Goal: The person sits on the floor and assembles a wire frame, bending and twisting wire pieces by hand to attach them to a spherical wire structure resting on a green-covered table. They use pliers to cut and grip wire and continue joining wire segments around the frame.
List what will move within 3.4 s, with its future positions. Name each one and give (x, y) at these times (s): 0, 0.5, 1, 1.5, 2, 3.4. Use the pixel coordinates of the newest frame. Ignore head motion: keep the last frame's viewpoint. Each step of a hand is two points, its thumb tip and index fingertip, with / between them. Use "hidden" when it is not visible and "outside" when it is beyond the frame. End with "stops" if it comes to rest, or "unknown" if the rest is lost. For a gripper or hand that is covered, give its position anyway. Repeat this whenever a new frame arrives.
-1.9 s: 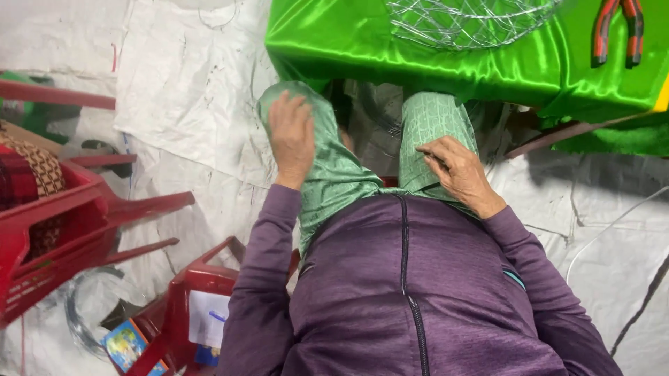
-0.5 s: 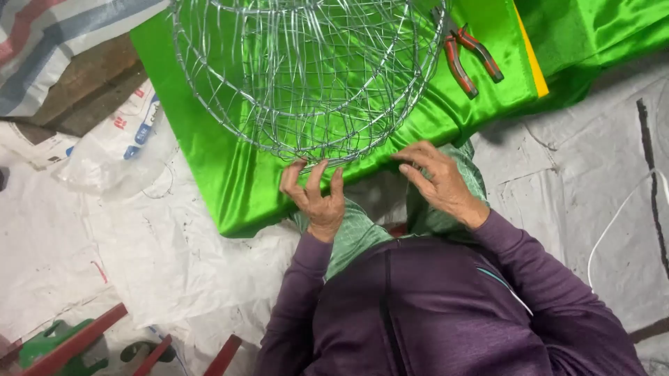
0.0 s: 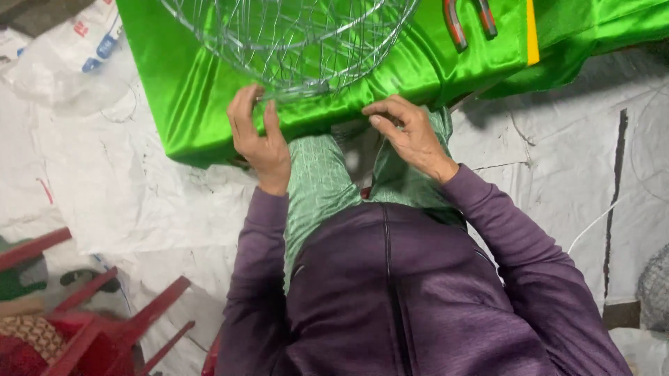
spherical silver wire frame: (291, 26) (334, 65) (334, 56) (335, 63) (335, 58) (350, 46)
left hand: (270, 100)/(256, 86) (290, 91)/(285, 81) (291, 93)/(282, 81) (286, 88)/(281, 77) (287, 82)/(274, 69) (331, 64)/(319, 39)
right hand: (373, 118)/(365, 110) (373, 106)/(369, 79) (351, 88)/(350, 69) (348, 86)/(349, 74) (346, 88)/(349, 71) (414, 37)/(419, 54)

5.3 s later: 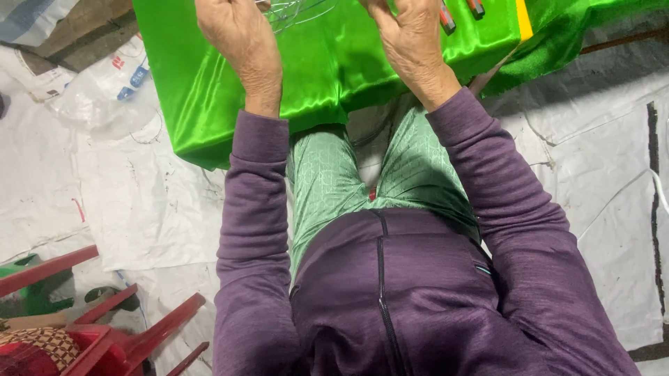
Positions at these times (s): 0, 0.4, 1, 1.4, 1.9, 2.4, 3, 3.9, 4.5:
spherical silver wire frame: (296, 8) (276, 19) (279, 18) (278, 25) (287, 19) (284, 1) (287, 10) (285, 19) (267, 25)
left hand: outside outside outside outside (219, 5)/(229, 13) (244, 12)/(240, 1) (242, 3)/(249, 14) (240, 15)/outside (326, 94)/(319, 77)
right hand: outside outside (345, 42)/outside (398, 11)/outside (337, 38)/outside (353, 11)/(355, 11) outside (348, 10)/(345, 5) outside

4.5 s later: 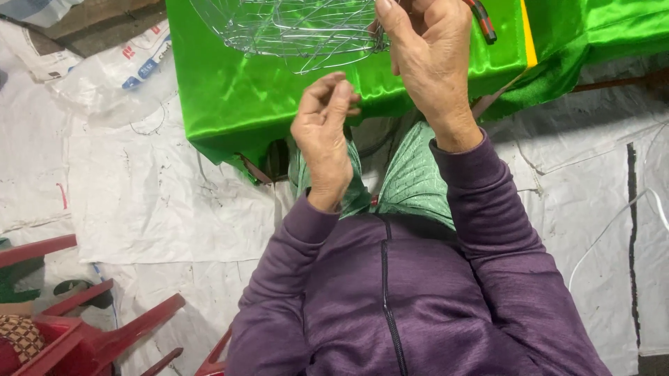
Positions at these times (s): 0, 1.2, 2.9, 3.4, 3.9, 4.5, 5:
spherical silver wire frame: (303, 19) (310, 6) (302, 19) (307, 21) (314, 20) (311, 24) (305, 28)
left hand: (347, 92)/(341, 76) (363, 64)/(348, 47) (349, 64)/(338, 52) (351, 66)/(338, 54) (353, 70)/(343, 58) (355, 76)/(345, 66) (358, 75)/(348, 65)
right hand: (380, 3)/(374, 1) (373, 32)/outside (392, 1)/(404, 2) (396, 13)/(392, 10) (428, 0)/outside (387, 16)/outside (393, 5)/(375, 32)

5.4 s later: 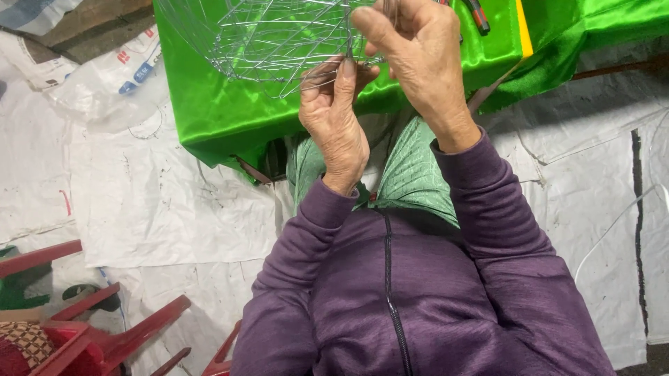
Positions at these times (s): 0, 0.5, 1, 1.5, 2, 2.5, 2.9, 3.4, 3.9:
left hand: (351, 71)/(340, 59) (344, 70)/(335, 60) (344, 74)/(335, 64) (345, 75)/(336, 65) (344, 77)/(338, 63) (356, 84)/(336, 60) (350, 82)/(335, 63) stops
right hand: (364, 14)/(361, 17) (354, 14)/(361, 28) (357, 10)/(363, 23) outside (333, 18)/(344, 2) (336, 9)/(342, 15) (332, 23)/(347, 24) (331, 30)/(345, 11) outside

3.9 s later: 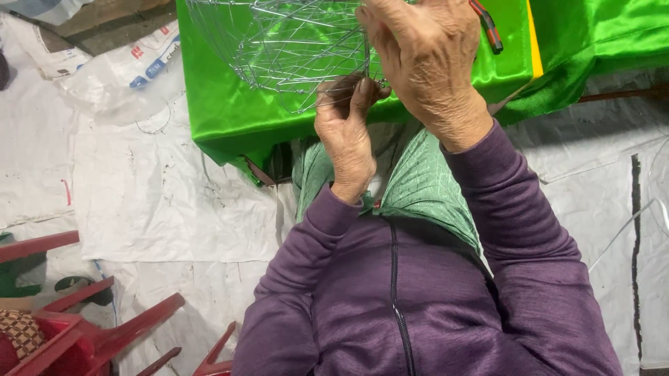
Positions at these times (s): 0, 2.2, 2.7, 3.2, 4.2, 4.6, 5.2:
spherical silver wire frame: (308, 31) outside (310, 38) (337, 63) (337, 74) stops
left hand: (367, 87)/(358, 77) (347, 102)/(336, 93) (340, 102)/(332, 95) (339, 112)/(329, 103) (341, 117)/(339, 109) (348, 107)/(341, 98) (343, 106)/(337, 97)
right hand: (363, 8)/outside outside (427, 26)/(435, 57) (375, 82)/(371, 70) (372, 90)/(370, 82) (359, 103)/(358, 89) (360, 100)/(358, 77)

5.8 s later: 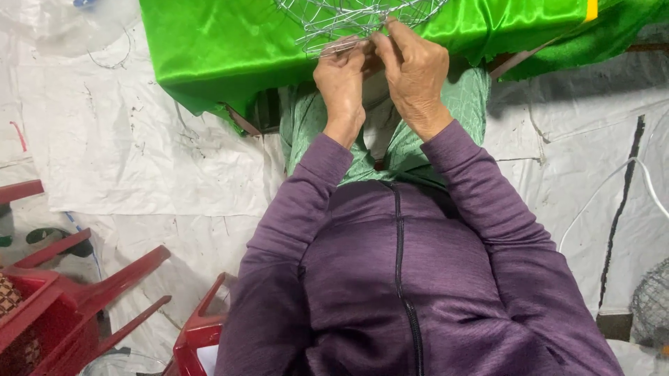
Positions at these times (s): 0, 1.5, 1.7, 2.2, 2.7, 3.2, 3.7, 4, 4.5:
spherical silver wire frame: (358, 13) (346, 0) outside outside outside outside outside outside outside
left hand: (363, 50)/(353, 36) (378, 27)/(352, 20) (378, 28)/(351, 12) (379, 28)/(354, 11) (380, 12)/outside outside outside outside (363, 18)/outside
right hand: (377, 32)/(382, 26) (408, 10)/outside (409, 1)/outside (393, 19)/(403, 0) outside/(400, 2) outside outside outside outside

